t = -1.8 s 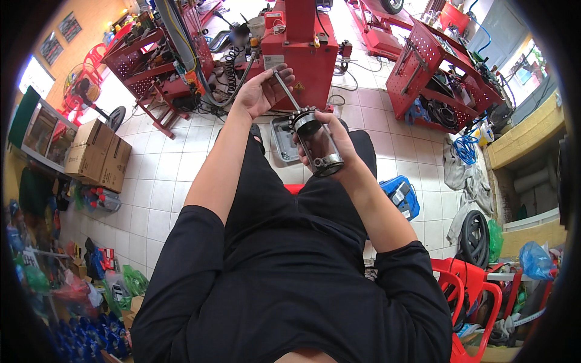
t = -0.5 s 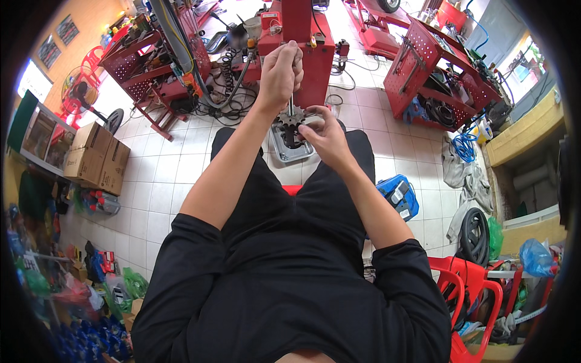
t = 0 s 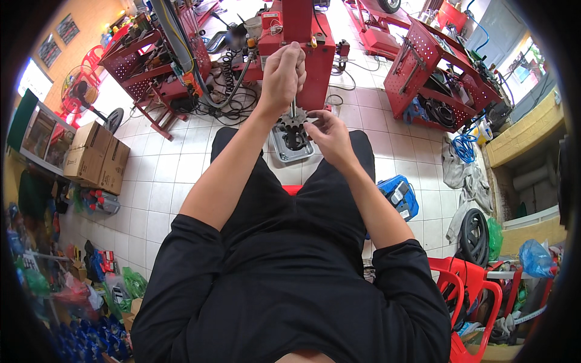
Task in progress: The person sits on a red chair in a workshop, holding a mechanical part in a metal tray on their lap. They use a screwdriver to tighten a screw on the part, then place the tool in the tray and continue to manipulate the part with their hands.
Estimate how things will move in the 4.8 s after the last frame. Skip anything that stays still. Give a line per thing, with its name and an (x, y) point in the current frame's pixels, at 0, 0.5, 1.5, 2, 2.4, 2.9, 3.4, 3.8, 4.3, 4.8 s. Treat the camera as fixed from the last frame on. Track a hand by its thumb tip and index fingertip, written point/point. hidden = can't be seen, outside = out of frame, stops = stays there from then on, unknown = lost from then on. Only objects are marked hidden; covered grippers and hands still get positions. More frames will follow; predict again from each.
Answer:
cylindrical metal part with sprocket: (293, 127) (289, 119) (299, 128) (299, 129) (297, 128) (313, 105) (328, 65) (309, 112) (297, 162) (295, 133)
long steel bolt: (293, 91) (284, 87) (298, 90) (304, 76) (308, 66) (313, 54) (318, 14) (297, 51) (303, 118) (293, 101)
left hand: (294, 43)/(296, 64) (278, 36)/(280, 56) (300, 34)/(296, 55) unknown
right hand: (305, 126)/(309, 118) (298, 128)/(302, 136) (299, 149)/(310, 106) (297, 149)/(305, 108) (301, 136)/(305, 107) (314, 90)/(308, 75) (345, 24)/(314, 35) (328, 72)/(302, 87) (300, 158)/(305, 140) (300, 193)/(312, 179)

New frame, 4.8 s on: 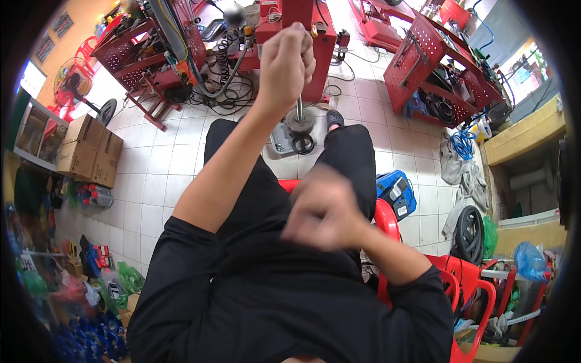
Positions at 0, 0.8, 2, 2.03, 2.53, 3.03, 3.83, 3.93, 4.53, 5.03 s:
cylindrical metal part with sprocket: (300, 130) (297, 97) (297, 105) (297, 105) (298, 105) (298, 105) (308, 95) (317, 92) (313, 99) (303, 114)
long steel bolt: (299, 94) (288, 45) (280, 74) (279, 74) (278, 75) (279, 76) (281, 86) (289, 90) (284, 124) (285, 153)
left hand: (300, 25)/(302, 49) (291, 3)/(290, 18) (285, 75)/(287, 78) (284, 76)/(287, 78) (284, 76)/(284, 78) (284, 78)/(283, 77) (282, 82)/(284, 86) (290, 87)/(293, 90) (287, 118)/(286, 120) (283, 146)/(281, 148)
right hand: (302, 194)/(316, 180) (286, 120)/(290, 93) (290, 104)/(294, 107) (290, 104)/(294, 107) (292, 106)/(298, 106) (293, 107)/(301, 104) (312, 86)/(300, 89) (322, 82)/(308, 84) (314, 89)/(306, 93) (303, 104)/(296, 112)

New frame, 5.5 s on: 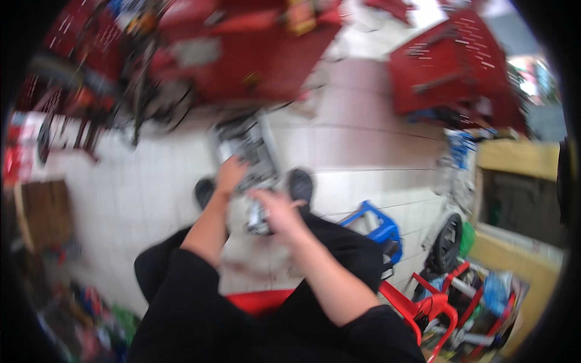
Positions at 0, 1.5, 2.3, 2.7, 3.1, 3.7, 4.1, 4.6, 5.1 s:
cylindrical metal part with sprocket: (260, 211) (249, 189) (227, 196) (218, 185) (241, 196) (273, 198) (249, 218) (255, 228) (256, 217)
long steel bolt: hidden hidden (247, 184) (247, 184) (247, 184) (247, 184) (247, 184) (247, 184) (245, 170)
left hand: (246, 163)/(243, 158) (228, 170)/(247, 180) (217, 170)/(238, 167) (187, 168)/(232, 171) (269, 219)/(241, 179) (268, 224)/(255, 169) (257, 191)/(264, 194) (266, 223)/(249, 225) (263, 257)/(259, 257)
right hand: (252, 190)/(246, 191) (254, 171)/(253, 170) (242, 201)/(252, 170) (265, 164)/(256, 165) (275, 167)/(237, 175) (299, 150)/(268, 165) (270, 163)/(280, 157) (267, 185)/(270, 184) (250, 184)/(254, 181)

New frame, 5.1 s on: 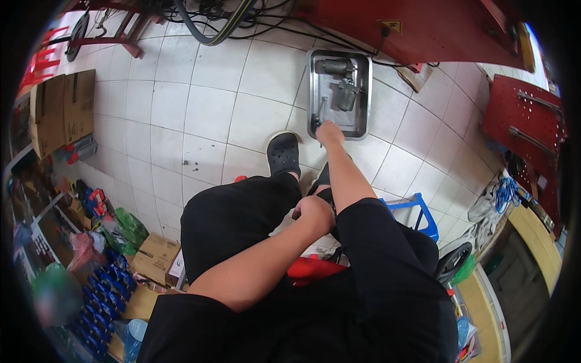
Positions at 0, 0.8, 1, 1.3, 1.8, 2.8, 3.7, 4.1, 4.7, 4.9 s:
cylindrical metal part with sprocket: (337, 182) (365, 167) (331, 185) (325, 239) (357, 248) (347, 285) (408, 203) (403, 174) (402, 168) (408, 179)
long steel bolt: (322, 111) (433, 283) (387, 291) (394, 317) outside outside outside hidden outside hidden
left hand: (323, 223)/(315, 219) (388, 174)/(363, 158) (362, 189)/(337, 168) (339, 256)/(340, 219) (359, 267)/(375, 228) (356, 299)/(375, 273) (405, 229)/(425, 173) (406, 201)/(422, 142) (403, 190)/(423, 146) (415, 209)/(426, 149)
right hand: (322, 127)/(327, 126) (487, 249)/(454, 227) (463, 267)/(431, 259) (446, 305)/(430, 289) outside unknown

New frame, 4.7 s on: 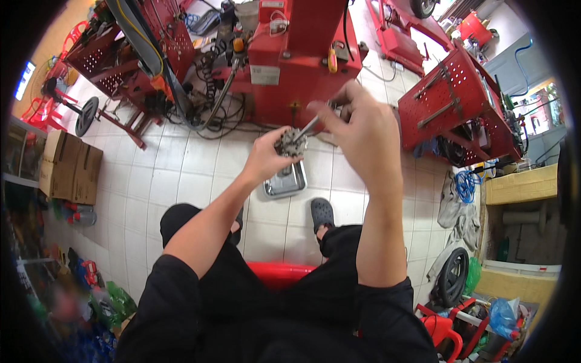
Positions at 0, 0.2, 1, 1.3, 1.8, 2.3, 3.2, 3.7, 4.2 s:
cylindrical metal part with sprocket: (290, 146) (294, 149) (295, 153) (300, 154) (302, 155) (322, 158) (329, 150) (305, 170) (321, 153)
long steel bolt: (311, 123) (314, 117) (310, 115) (313, 125) (321, 134) (340, 133) (345, 132) (318, 154) (339, 136)
left hand: (298, 158)/(294, 133) (305, 161)/(297, 134) (307, 165)/(300, 137) (309, 170)/(306, 142) (313, 173)/(308, 134) (299, 162)/(284, 160) (289, 152)/(281, 159) (318, 188)/(316, 146) (287, 147)/(277, 156)
right hand: (317, 109)/(339, 107) (316, 110)/(333, 101) (315, 109)/(322, 84) (312, 107)/(303, 90) (324, 83)/(320, 106) (356, 76)/(346, 110) (356, 80)/(353, 115) (311, 100)/(319, 133) (326, 100)/(339, 127)

